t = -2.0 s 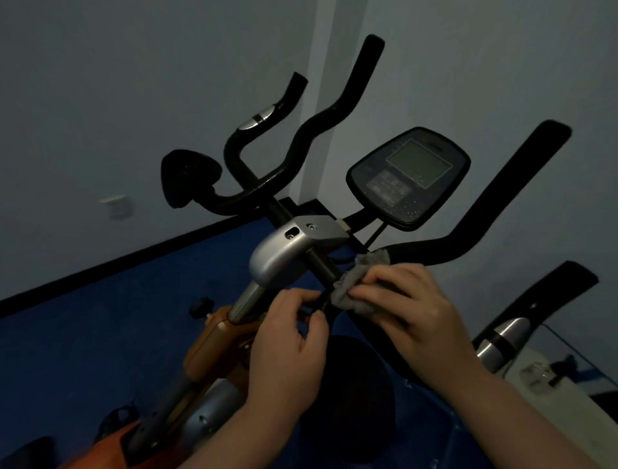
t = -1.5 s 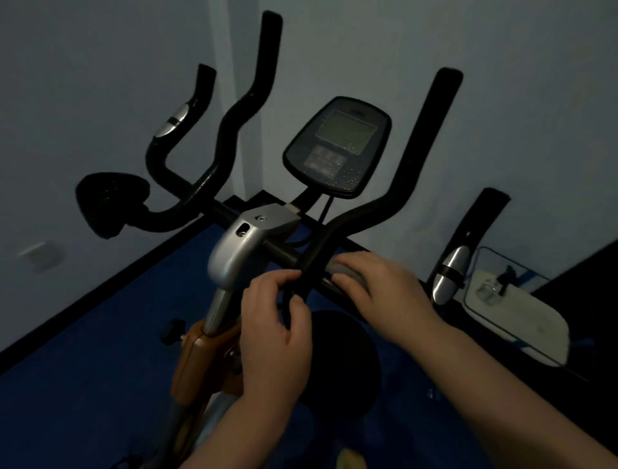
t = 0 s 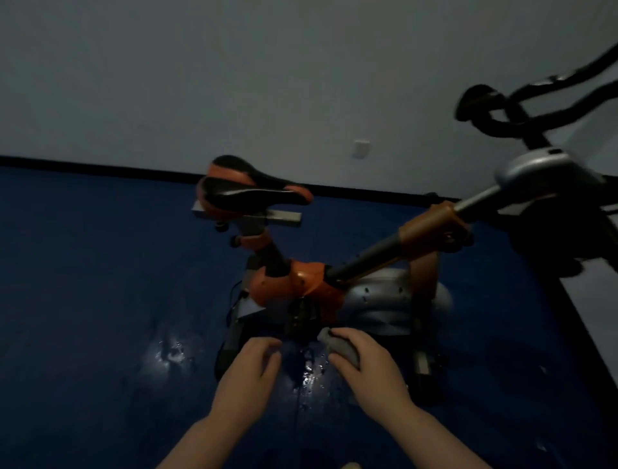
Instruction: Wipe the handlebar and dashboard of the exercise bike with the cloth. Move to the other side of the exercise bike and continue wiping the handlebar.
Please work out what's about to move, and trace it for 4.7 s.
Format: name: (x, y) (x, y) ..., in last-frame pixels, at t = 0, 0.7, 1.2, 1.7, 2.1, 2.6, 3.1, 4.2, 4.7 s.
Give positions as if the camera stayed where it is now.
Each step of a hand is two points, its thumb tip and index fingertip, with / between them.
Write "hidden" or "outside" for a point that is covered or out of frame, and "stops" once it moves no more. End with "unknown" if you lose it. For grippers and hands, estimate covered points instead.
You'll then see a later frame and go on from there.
grey cleaning cloth: (339, 346) (91, 334) (90, 263) (103, 194) (127, 148) (215, 130) (274, 112) (382, 108) (497, 78)
left hand: (278, 352)/(283, 341) (15, 367)/(29, 354) (24, 282)/(35, 276) (58, 207)/(65, 203) (102, 150)/(111, 149) (196, 120)/(204, 121) (258, 108)/(263, 106) (393, 90)/(398, 89) (494, 75)/(499, 72)
right hand: (329, 355)/(328, 330) (80, 345)/(83, 325) (81, 269)/(81, 259) (95, 198)/(97, 192) (122, 151)/(123, 144) (209, 130)/(216, 126) (271, 114)/(274, 109) (382, 109)/(384, 105) (493, 76)/(511, 75)

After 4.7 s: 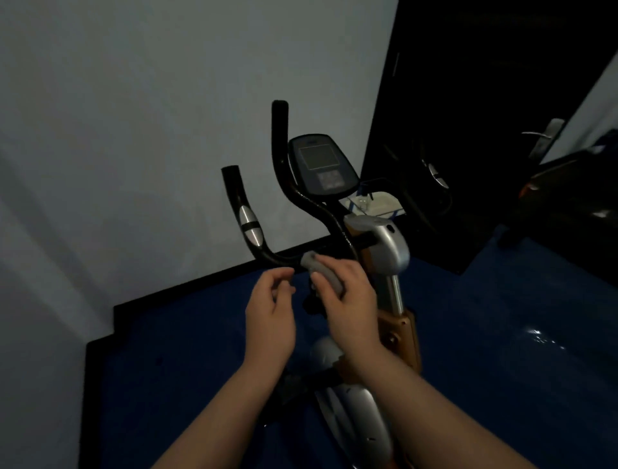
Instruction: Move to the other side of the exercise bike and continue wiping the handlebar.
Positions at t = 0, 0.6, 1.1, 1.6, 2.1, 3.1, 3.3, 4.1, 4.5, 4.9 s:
grey cleaning cloth: (322, 271) (344, 283) (339, 251) (352, 258) (373, 281) (365, 259) (382, 263) (339, 223) (339, 218) (363, 250)
left hand: (285, 281)/(297, 271) (307, 266)/(323, 264) (320, 268)/(324, 266) (318, 271)/(322, 268) (312, 263)/(323, 270) (334, 255)/(345, 252) (330, 254)/(338, 246) (331, 253)/(324, 239) (331, 255)/(329, 237) (334, 256)/(334, 241)
right hand: (316, 276)/(318, 256) (341, 291)/(339, 271) (335, 253)/(334, 239) (347, 257)/(347, 247) (369, 273)/(367, 266) (361, 259)/(354, 249) (378, 261)/(373, 255) (331, 226)/(333, 223) (332, 221)/(335, 217) (351, 258)/(355, 253)

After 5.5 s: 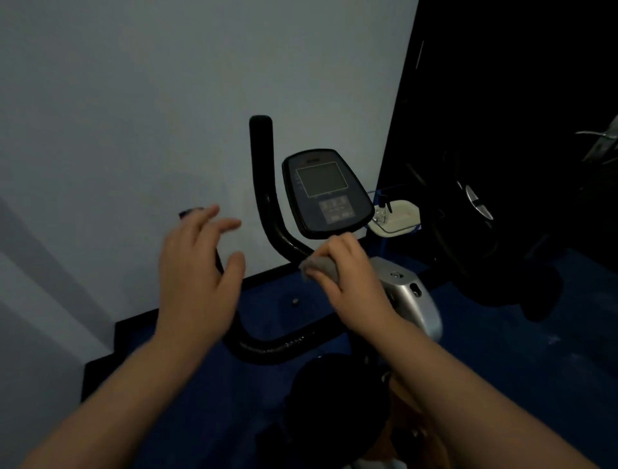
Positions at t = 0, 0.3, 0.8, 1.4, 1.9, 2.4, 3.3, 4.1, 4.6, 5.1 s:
grey cleaning cloth: (320, 268) (324, 267) (265, 227) (282, 229) (271, 186) (280, 222) (279, 175) (251, 179) (256, 205) (291, 142)
left hand: (237, 253)/(238, 224) (221, 224)/(212, 194) (222, 223)/(220, 201) (221, 219)/(219, 197) (223, 225)/(219, 202) (224, 227)/(219, 204) (224, 229)/(222, 207) (225, 231)/(221, 210) stops
right hand: (312, 269)/(314, 266) (310, 265)/(315, 263) (256, 229)/(253, 224) (269, 231)/(279, 225) (257, 183)/(273, 183) (261, 229)/(279, 226) (269, 167)/(280, 169) (242, 190)/(244, 177) (238, 199)/(246, 197) (278, 126)/(275, 118)

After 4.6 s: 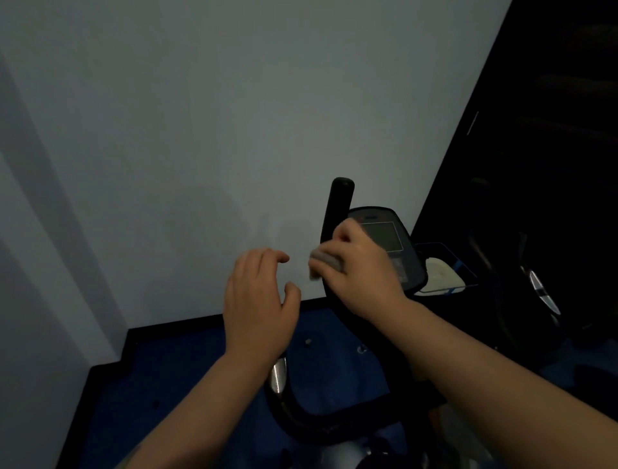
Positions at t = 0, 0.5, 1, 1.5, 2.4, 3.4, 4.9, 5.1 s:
grey cleaning cloth: (324, 262) (373, 209) (352, 231) (334, 289) (404, 377) (406, 375) (382, 329) (425, 400)
left hand: (287, 284)/(287, 262) (287, 284)/(286, 262) (286, 284)/(286, 262) (290, 283)/(286, 259) (381, 401)/(371, 369) (372, 407)/(365, 384) stops
right hand: (308, 254)/(314, 252) (363, 192)/(362, 184) (354, 202)/(347, 220) (325, 295)/(318, 282) (397, 382)/(392, 359) (395, 376)/(394, 355) (374, 331)/(373, 314) (411, 401)/(410, 389)

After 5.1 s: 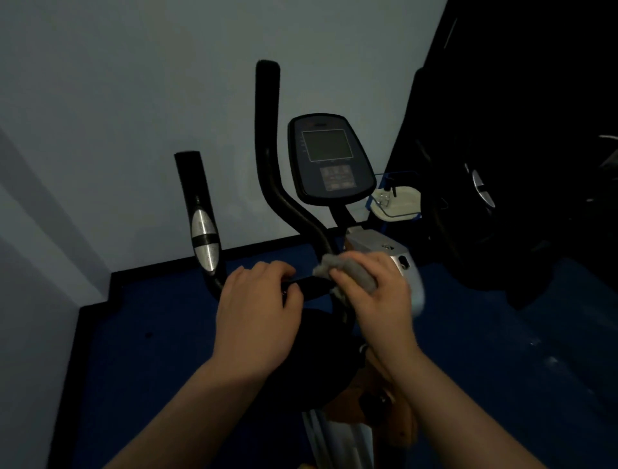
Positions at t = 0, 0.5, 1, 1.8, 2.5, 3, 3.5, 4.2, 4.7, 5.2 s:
grey cleaning cloth: (346, 270) (382, 249) (363, 246) (290, 282) (260, 301) (245, 298) (202, 268) (178, 216) (178, 177) (201, 185)
left hand: (296, 278)/(296, 260) (299, 281)/(300, 264) (296, 279)/(297, 262) (213, 247)/(228, 234) (228, 259)/(243, 250) (178, 252)/(201, 227) (163, 236)/(187, 211) (157, 164)/(172, 140) (130, 144)/(142, 130) (187, 140)/(215, 150)
right hand: (334, 272)/(333, 262) (378, 247)/(380, 238) (355, 253)/(355, 253) (290, 284)/(280, 269) (251, 306)/(233, 286) (232, 288)/(253, 309) (191, 244)/(218, 252) (163, 199)/(193, 202) (170, 162)/(171, 145) (216, 167)/(216, 175)

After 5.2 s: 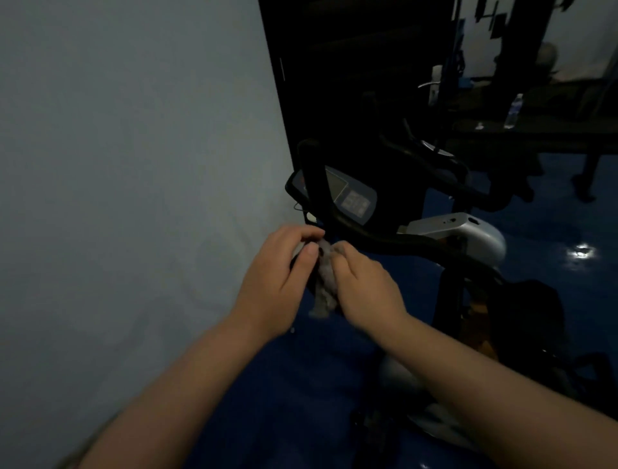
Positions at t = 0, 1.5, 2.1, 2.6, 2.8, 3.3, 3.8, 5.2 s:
grey cleaning cloth: (323, 278) (408, 321) (444, 293) (448, 302) (442, 319) (444, 287) (448, 291) (444, 301)
left hand: (313, 242)/(324, 236) (372, 270)/(350, 298) stops
right hand: (333, 251)/(325, 260) (428, 301)/(468, 288) (435, 295)/(444, 291) (449, 295)/(445, 289) (427, 313)/(442, 308) (433, 285)/(445, 286) (433, 295)/(440, 298) (434, 303)/(437, 305)

